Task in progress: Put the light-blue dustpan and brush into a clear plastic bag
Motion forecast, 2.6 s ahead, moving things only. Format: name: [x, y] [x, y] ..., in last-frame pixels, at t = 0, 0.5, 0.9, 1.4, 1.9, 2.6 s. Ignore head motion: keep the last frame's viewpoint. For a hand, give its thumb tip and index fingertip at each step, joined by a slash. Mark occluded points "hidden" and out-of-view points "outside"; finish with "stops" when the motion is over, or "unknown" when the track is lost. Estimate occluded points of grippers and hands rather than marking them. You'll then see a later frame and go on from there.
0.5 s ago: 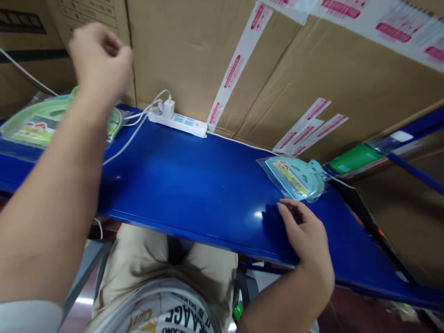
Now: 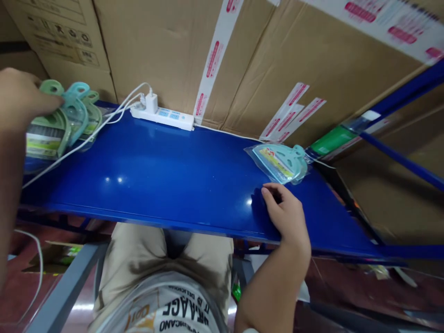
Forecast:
green dustpan and brush in clear bag: [71, 114] [120, 104] [201, 159] [188, 166] [188, 166] [202, 162]
right hand: [262, 188]/[259, 188] [262, 188]/[258, 189] [263, 187]/[259, 189] [259, 190]/[259, 190] [258, 190]/[259, 191] [270, 180]/[269, 182]

